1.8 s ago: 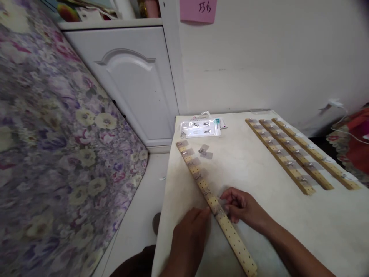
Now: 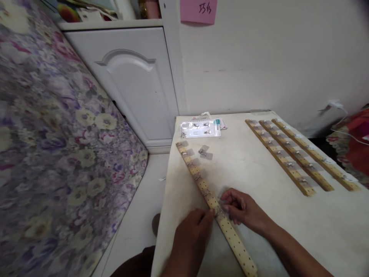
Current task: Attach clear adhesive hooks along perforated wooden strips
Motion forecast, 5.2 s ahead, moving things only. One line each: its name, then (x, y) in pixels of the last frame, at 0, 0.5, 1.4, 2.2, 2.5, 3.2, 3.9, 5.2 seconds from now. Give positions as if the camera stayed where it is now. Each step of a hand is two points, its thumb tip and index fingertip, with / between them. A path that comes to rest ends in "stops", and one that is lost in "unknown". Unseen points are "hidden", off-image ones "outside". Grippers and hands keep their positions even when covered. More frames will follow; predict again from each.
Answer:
clear adhesive hook: (208, 155) (208, 155) (208, 155) (207, 156) (207, 155) (223, 162) (242, 233) (240, 233)
left hand: (210, 211)/(211, 227) (213, 209)/(213, 226) (211, 209)/(210, 227) (199, 220)/(208, 215) (199, 219)/(208, 216) (197, 216)/(207, 212) (212, 246)/(216, 236) (225, 234)/(226, 253)
right hand: (223, 207)/(223, 204) (221, 206)/(223, 205) (222, 206)/(224, 205) (210, 159)/(212, 154) (211, 159)/(212, 157) (230, 159)/(230, 159) (243, 231)/(241, 225) (240, 228)/(238, 227)

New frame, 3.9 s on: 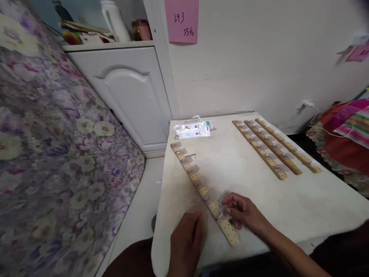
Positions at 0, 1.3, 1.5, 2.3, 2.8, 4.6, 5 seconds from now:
clear adhesive hook: (190, 158) (190, 158) (190, 158) (190, 158) (190, 158) (219, 152) (233, 189)
left hand: (200, 222)/(204, 216) (211, 212)/(213, 228) (211, 213)/(213, 228) (213, 214)/(214, 228) (214, 219)/(213, 227) (202, 218)/(206, 214) (232, 218)/(229, 207)
right hand: (225, 209)/(225, 206) (224, 208)/(222, 208) (224, 207)/(222, 208) (222, 208)/(222, 208) (221, 210)/(223, 206) (225, 158)/(224, 159) (251, 205)/(249, 206)

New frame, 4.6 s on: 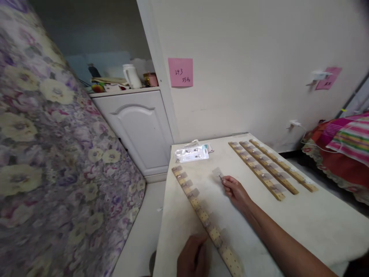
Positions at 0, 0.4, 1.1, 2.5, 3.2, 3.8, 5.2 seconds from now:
clear adhesive hook: (218, 175) (237, 216) outside (245, 267) (244, 266) (242, 269) (241, 270)
left hand: (204, 246)/(208, 242) (230, 242)/(229, 232) outside outside/(238, 268) outside/(238, 267) outside/(237, 268) outside/(237, 270)
right hand: (223, 181)/(224, 182) (247, 227)/(247, 230) outside (248, 259)/(245, 251) (248, 259)/(246, 253) (242, 263)/(246, 257) (257, 257)/(253, 252)

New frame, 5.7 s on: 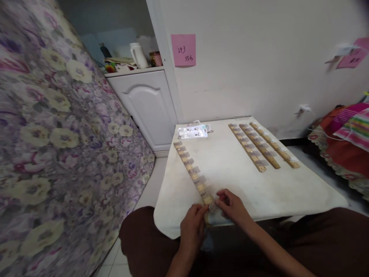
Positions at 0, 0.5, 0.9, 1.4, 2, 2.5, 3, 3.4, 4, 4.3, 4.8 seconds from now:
left hand: (200, 217)/(209, 206) (200, 218)/(209, 205) (200, 217)/(209, 205) (202, 215)/(210, 205) (207, 217)/(207, 209) (207, 214)/(208, 208) (204, 206)/(204, 202) (206, 201)/(208, 199) stops
right hand: (217, 201)/(217, 196) (215, 202)/(216, 199) (215, 203)/(216, 198) (219, 198)/(218, 195) (226, 220)/(220, 214) (225, 219)/(220, 212) (225, 214)/(222, 207) (222, 206)/(219, 205) (217, 204)/(216, 206) (216, 205)/(214, 205) (213, 201)/(214, 205)

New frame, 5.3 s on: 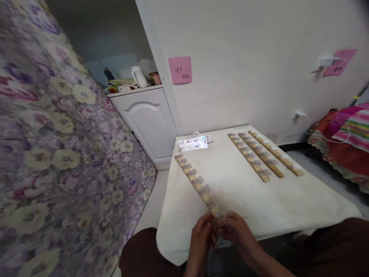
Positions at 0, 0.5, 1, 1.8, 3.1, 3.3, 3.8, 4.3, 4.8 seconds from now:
perforated wooden strip: (198, 186) (219, 200) (240, 173) (241, 156) (244, 157) stops
left hand: (213, 221)/(214, 218) (222, 219)/(221, 208) (243, 186)/(242, 182) (243, 167)/(243, 167) (246, 183)/(244, 181) (246, 183)/(243, 181) (252, 203)/(251, 198) (257, 197)/(263, 210) (253, 157)/(272, 183)
right hand: (221, 220)/(220, 220) (250, 244)/(248, 241) (260, 208)/(258, 210) (251, 180)/(252, 184) (266, 193)/(263, 190) (267, 193)/(263, 191) (271, 209)/(263, 202) (284, 204)/(272, 212) (314, 161)/(288, 185)

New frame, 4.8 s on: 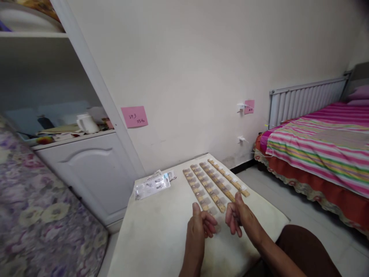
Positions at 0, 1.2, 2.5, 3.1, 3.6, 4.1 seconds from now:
perforated wooden strip: (199, 195) (199, 195) (199, 195) (199, 195) (197, 198) (191, 204)
left hand: (195, 203)/(217, 226) (188, 209)/(208, 227) (211, 224)/(213, 228) (210, 223)/(212, 224) (206, 227)/(203, 224) (202, 238)/(192, 226)
right hand: (238, 195)/(228, 224) (233, 200)/(225, 224) (223, 231)/(224, 228) (217, 227)/(220, 228) (213, 233)/(219, 231) (203, 241)/(204, 239)

